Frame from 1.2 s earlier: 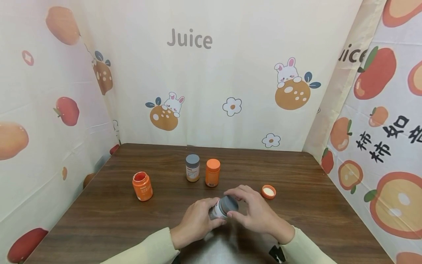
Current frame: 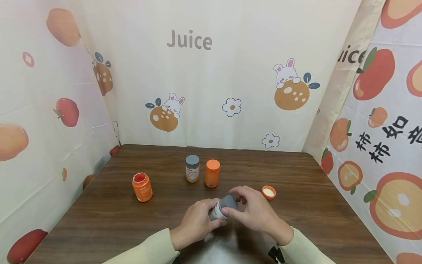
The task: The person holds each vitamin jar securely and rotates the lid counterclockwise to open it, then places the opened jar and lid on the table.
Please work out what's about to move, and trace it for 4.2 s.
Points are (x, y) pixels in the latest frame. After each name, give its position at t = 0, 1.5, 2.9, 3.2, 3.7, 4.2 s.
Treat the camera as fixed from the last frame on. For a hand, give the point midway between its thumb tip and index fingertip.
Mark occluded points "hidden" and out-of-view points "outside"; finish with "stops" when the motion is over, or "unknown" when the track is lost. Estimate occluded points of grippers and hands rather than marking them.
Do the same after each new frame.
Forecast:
grey lid with orange inside: (229, 203) (229, 204) (240, 198) (241, 197) (244, 195) (246, 192)
right hand: (226, 205) (227, 207) (239, 201) (241, 200) (243, 198) (245, 196)

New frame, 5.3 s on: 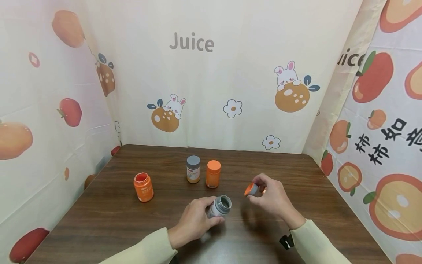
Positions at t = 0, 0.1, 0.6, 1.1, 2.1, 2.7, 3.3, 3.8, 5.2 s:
grey vitamin jar with white label: (219, 208) (219, 207) (217, 207) (217, 207) (213, 205) (211, 205) (204, 201) (198, 198) (175, 195)
left hand: (222, 212) (222, 212) (221, 212) (220, 212) (218, 210) (215, 208) (209, 204) (201, 200) (177, 195)

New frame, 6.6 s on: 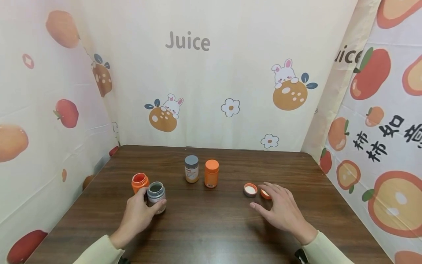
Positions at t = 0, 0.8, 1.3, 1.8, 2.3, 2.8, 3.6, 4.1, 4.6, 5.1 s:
left hand: (157, 198) (152, 200) (152, 200) (153, 193) (159, 185) (170, 179) (190, 176) (193, 175) (193, 173) (192, 171)

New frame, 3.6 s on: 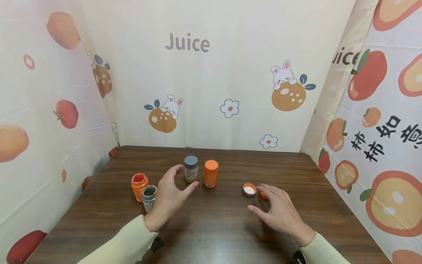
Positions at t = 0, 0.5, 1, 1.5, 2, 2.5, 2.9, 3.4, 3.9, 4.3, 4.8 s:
right hand: (253, 199) (252, 199) (251, 200) (250, 201) (248, 204) (244, 208) (243, 209) (243, 210) (242, 211) stops

